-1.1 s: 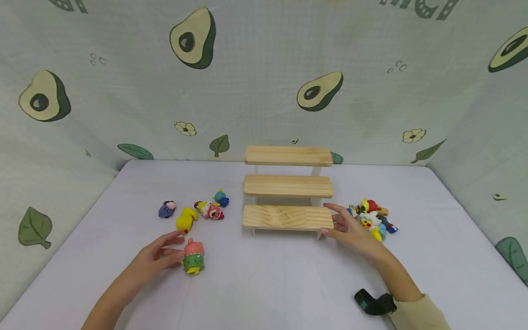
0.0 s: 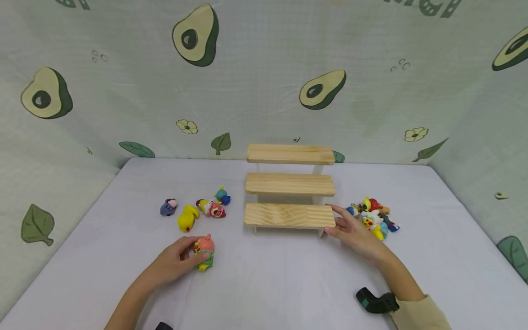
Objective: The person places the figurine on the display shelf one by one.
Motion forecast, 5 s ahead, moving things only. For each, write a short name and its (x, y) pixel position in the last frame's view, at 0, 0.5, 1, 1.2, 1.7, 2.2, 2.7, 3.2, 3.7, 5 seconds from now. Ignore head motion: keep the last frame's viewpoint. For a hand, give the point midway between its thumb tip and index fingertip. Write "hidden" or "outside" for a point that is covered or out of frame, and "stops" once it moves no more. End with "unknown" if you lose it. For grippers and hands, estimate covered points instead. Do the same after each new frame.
pink figurine in green outfit: (205, 252) (204, 253) (204, 254) (203, 252) (204, 242) (219, 233) (241, 220) (263, 209) (284, 207) (311, 206)
left hand: (204, 250) (203, 248) (202, 251) (200, 248) (201, 236) (219, 229) (242, 215) (265, 208) (284, 208) (312, 211)

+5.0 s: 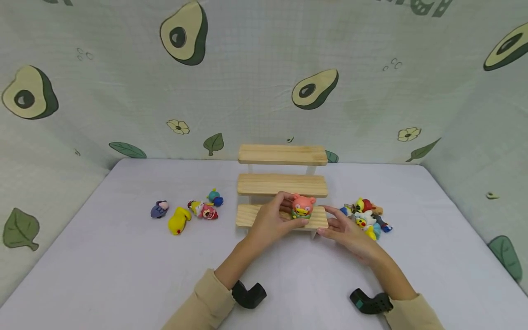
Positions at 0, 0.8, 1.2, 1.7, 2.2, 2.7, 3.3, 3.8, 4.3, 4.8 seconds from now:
left hand: (304, 213) (304, 215) (304, 214) (306, 215) (305, 216) (305, 215) (305, 217) (294, 210) (263, 190) (226, 184)

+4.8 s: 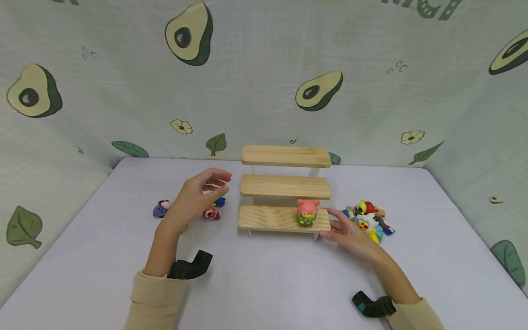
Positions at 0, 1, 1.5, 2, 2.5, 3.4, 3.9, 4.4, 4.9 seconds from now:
pink bear figurine with red hat: (210, 214) (210, 214) (207, 212) (208, 213) (208, 212) (206, 218) (203, 202) (208, 182) (223, 182)
left hand: (229, 184) (202, 204) (204, 210) (205, 213) (204, 210) (207, 216) (205, 201) (207, 182) (222, 179)

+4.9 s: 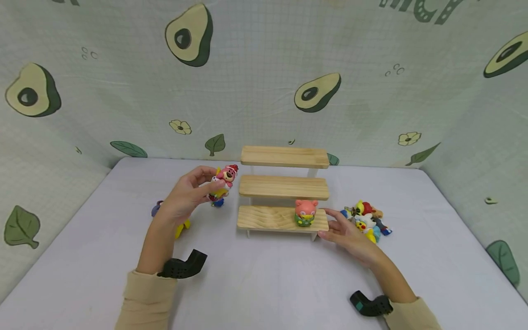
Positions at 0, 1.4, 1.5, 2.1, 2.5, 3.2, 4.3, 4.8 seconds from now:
pink bear figurine with red hat: (224, 182) (279, 204) (280, 205) (283, 207) stops
left hand: (222, 179) (276, 207) (278, 209) (282, 211) stops

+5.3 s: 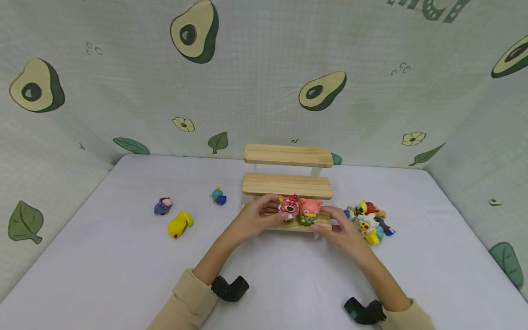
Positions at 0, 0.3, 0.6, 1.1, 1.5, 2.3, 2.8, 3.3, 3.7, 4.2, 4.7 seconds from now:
left hand: (289, 210) (288, 210) (289, 210) (289, 210) (289, 210) (290, 211) (290, 211) (286, 212) (264, 219) (197, 217) (166, 226)

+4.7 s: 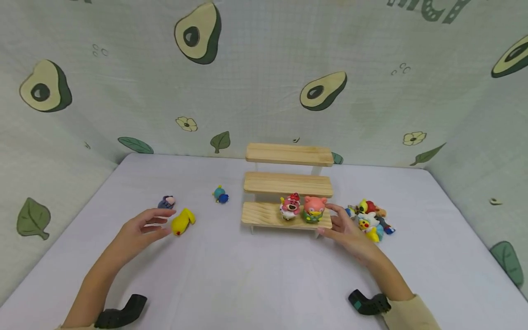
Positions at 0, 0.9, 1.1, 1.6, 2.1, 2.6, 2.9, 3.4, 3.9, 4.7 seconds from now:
yellow figurine: (183, 221) (183, 221) (183, 221) (183, 221) (183, 219) (188, 216) (193, 214) (207, 216) (227, 214) (256, 207)
left hand: (169, 223) (177, 228) (179, 229) (180, 228) (179, 224) (183, 218) (188, 214) (202, 213) (223, 212) (258, 205)

